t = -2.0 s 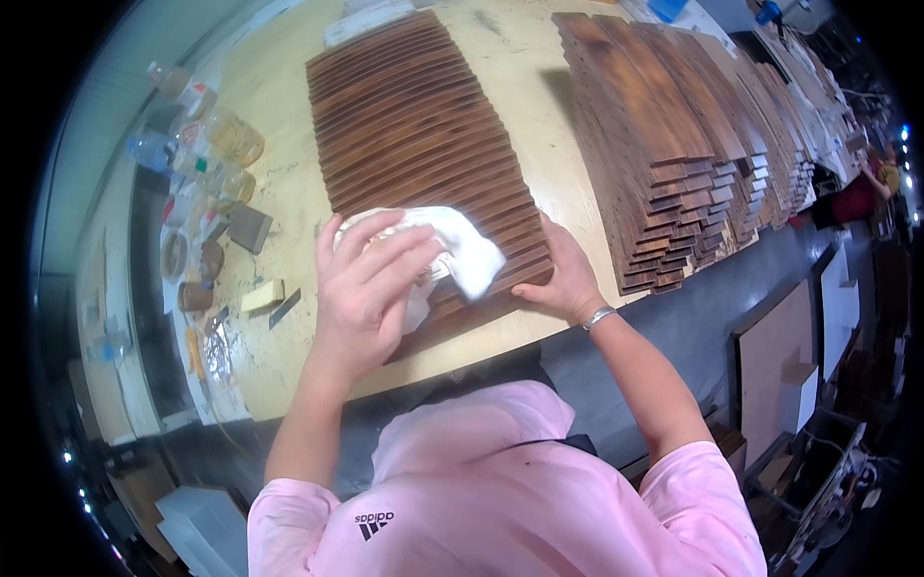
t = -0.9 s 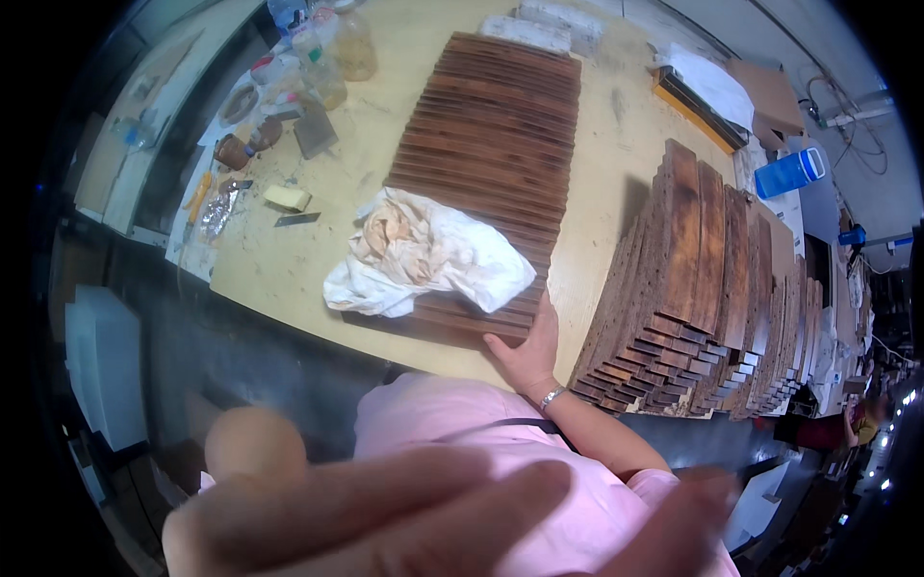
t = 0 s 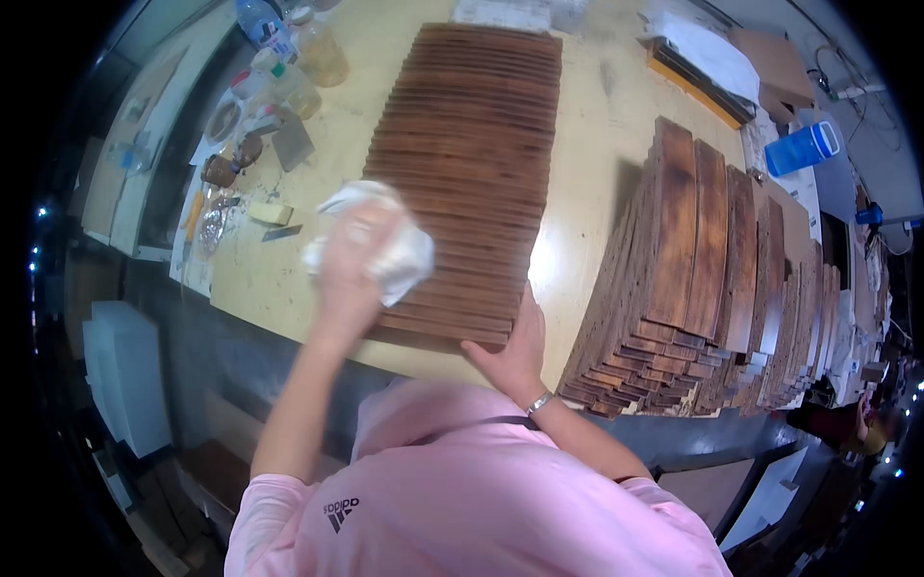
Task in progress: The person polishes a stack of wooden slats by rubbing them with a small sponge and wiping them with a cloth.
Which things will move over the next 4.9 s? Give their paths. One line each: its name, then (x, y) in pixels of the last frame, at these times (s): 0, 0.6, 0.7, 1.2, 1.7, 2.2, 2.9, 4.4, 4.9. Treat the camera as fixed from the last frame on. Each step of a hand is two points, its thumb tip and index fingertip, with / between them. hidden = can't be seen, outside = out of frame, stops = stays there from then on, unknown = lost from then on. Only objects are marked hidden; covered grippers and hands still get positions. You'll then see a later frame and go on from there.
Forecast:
stained white cloth: (378, 242) (458, 302) (430, 301) (301, 287) (309, 271) (304, 251) (291, 243) (305, 204) (294, 207)
white-capped bottle of amber liquid: (321, 50) (321, 50) (321, 50) (321, 50) (321, 50) (321, 50) (321, 50) (312, 107) (297, 84)
left hand: (373, 260)/(396, 220) (447, 349)/(460, 340) (426, 347)/(441, 337) (331, 303)/(340, 295) (291, 298)/(295, 274) (287, 255)/(287, 219) (311, 236)/(315, 198) (296, 174)/(299, 152) (284, 190)/(284, 162)
right hand: (466, 343)/(530, 281) (469, 347)/(533, 287) (470, 349)/(533, 287) (472, 346)/(533, 285) (470, 343)/(532, 283) (395, 307)/(415, 258) (306, 205)/(296, 205) (338, 121)/(315, 104) (329, 100)/(316, 66)

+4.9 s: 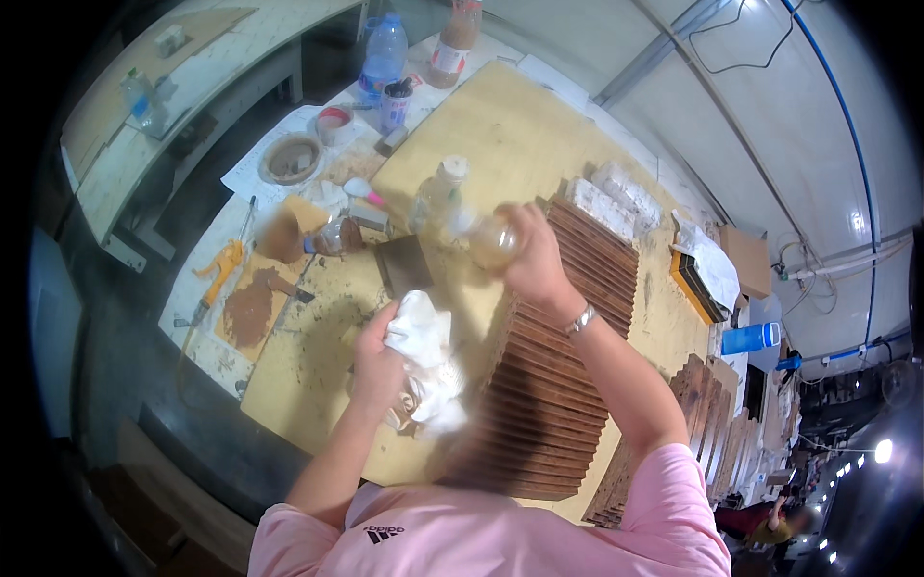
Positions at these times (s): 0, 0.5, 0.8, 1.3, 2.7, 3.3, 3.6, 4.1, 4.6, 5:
stained white cloth: (423, 361) (441, 393) (438, 404) (435, 409) (429, 398) (433, 398) (433, 401) (436, 367) stops
white-capped bottle of amber liquid: (491, 239) (509, 200) (502, 203) stops
left hand: (409, 333)/(412, 298) (436, 382)/(458, 352) (487, 440)/(508, 428) (457, 458)/(484, 453) (437, 445)/(467, 438) (451, 431)/(480, 428) (445, 380)/(474, 371) (475, 442)/(478, 441) stops
right hand: (494, 262)/(497, 215) (491, 223)/(525, 187) (563, 371)/(587, 337) (498, 483)/(530, 448) stops

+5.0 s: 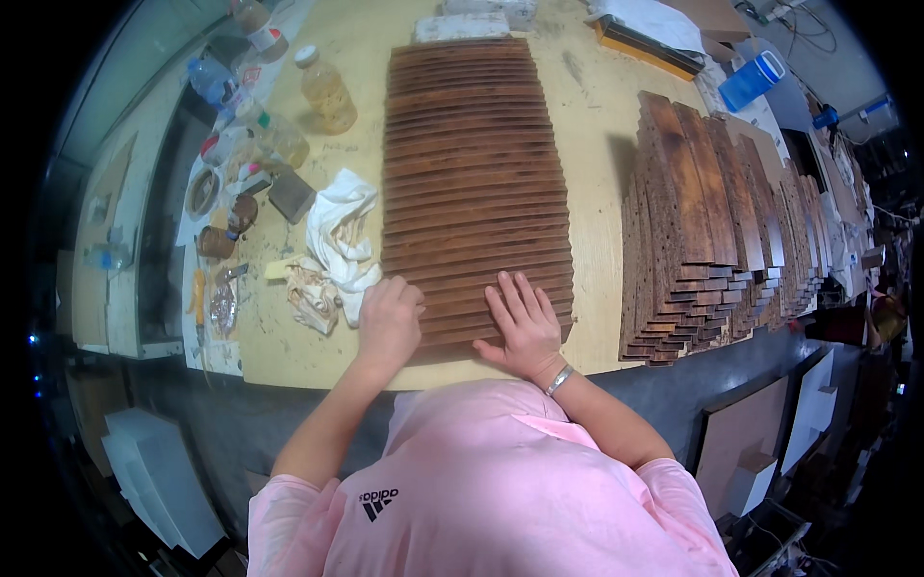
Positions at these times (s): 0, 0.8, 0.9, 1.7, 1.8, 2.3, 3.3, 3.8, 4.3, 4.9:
stained white cloth: (333, 252) (342, 245) (341, 248) (294, 246) (316, 256) (438, 252) (458, 269) (447, 259) (439, 276) (327, 256)
small yellow sponge: (276, 270) (276, 270) (286, 250) (262, 253) (260, 253) (244, 255) (221, 323) (222, 332) stops
left hand: (416, 306)/(418, 304) (338, 277)/(328, 251) (336, 282)/(327, 255) (262, 264)/(262, 249) (308, 260)/(312, 243) (477, 303)/(486, 279) (235, 329)/(230, 331) (428, 303)/(428, 273) (406, 318)/(408, 283) (333, 270)/(329, 250)
right hand: (474, 338)/(489, 287) (473, 340)/(488, 289) (474, 340)/(489, 290) (478, 340)/(491, 290) (480, 340)/(492, 290) (483, 341)/(490, 295) (499, 341)/(506, 308) (484, 338)/(495, 292) (483, 339)/(494, 290) (490, 339)/(499, 283)

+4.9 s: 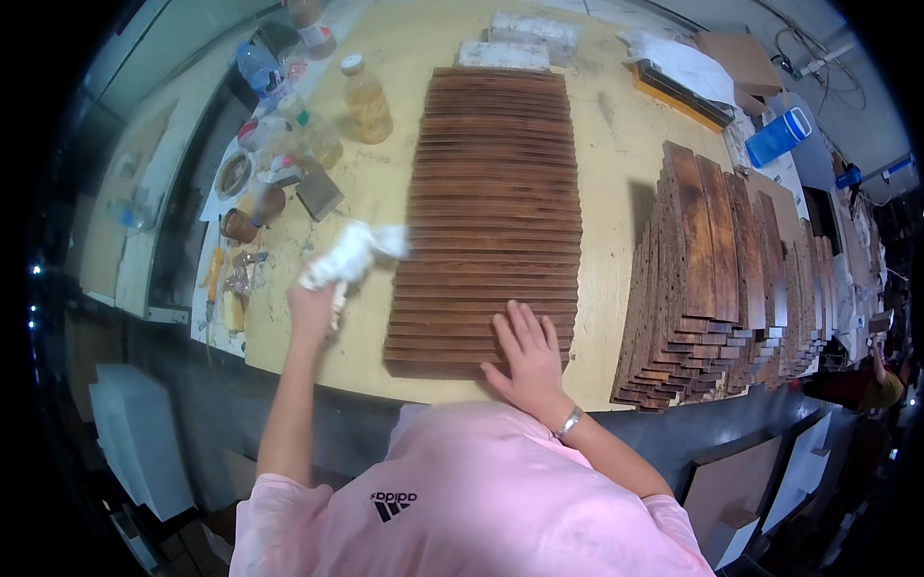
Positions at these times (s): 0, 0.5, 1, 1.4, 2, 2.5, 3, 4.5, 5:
stained white cloth: (346, 260) (449, 281) (381, 271) (341, 276) stops
small yellow sponge: (234, 312) (234, 312) (234, 312) (234, 312) (231, 304) (423, 288) (444, 287) (466, 273) (439, 284)
left hand: (351, 274)/(349, 254) (452, 302)/(464, 277) (369, 287)/(375, 264) (269, 308)/(262, 299) (243, 306)/(228, 297) (411, 302)/(418, 276) (417, 299)/(430, 276) (436, 285)/(445, 262) (408, 293)/(417, 272)
right hand: (490, 364)/(506, 312) (519, 336)/(547, 283) (519, 332)/(548, 280) (527, 329)/(551, 277) (531, 328)/(554, 277) (523, 329)/(550, 280) stops

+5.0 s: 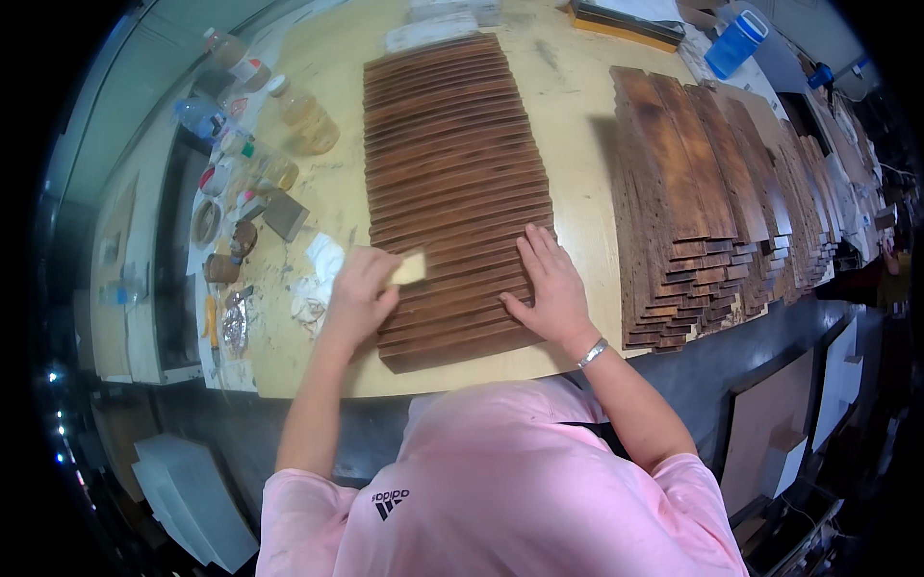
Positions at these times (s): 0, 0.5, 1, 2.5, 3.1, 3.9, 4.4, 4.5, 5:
small yellow sponge: (409, 270) (358, 296) (371, 314) (340, 313) (300, 297) (229, 345) (237, 335) hidden hidden
left hand: (386, 287)/(389, 264) (358, 315)/(356, 286) (367, 331)/(369, 307) (350, 325)/(346, 304) (301, 306)/(304, 289) (238, 353)/(231, 355) (254, 340)/(240, 336) (269, 332)/(253, 323) (344, 297)/(324, 275)
right hand: (508, 294)/(523, 239) (512, 294)/(526, 239) (512, 293)/(526, 238) (518, 292)/(529, 237) (519, 298)/(530, 239) (534, 300)/(537, 242) (534, 302)/(538, 244) (531, 303)/(538, 245) (527, 308)/(536, 250)

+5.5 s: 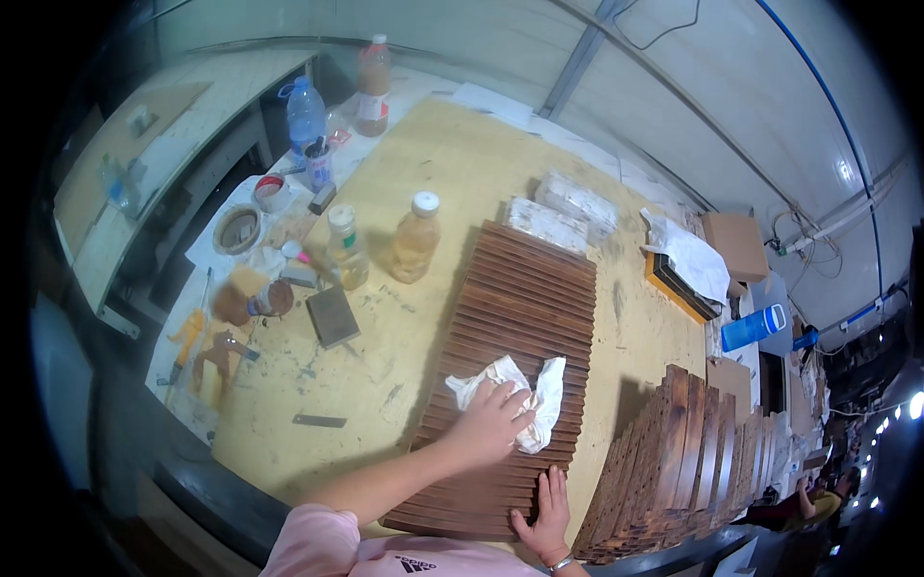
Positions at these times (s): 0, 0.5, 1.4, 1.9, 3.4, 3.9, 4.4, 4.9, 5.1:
stained white cloth: (510, 400) (466, 390) (488, 302) (528, 252) (502, 245) (542, 317) (529, 287) (529, 292) (467, 282)
left hand: (511, 441)/(533, 411) (457, 425)/(473, 407) (471, 297)/(475, 284) (505, 253)/(516, 244) (482, 251)/(498, 246) (544, 326)/(552, 301) (525, 304)/(534, 289) (520, 306)/(537, 299) (458, 285)/(468, 275)
right hand: (511, 511)/(542, 474) (518, 512)/(547, 475) (559, 309)/(583, 289) (557, 297)/(579, 277) (560, 295)/(589, 281) stops

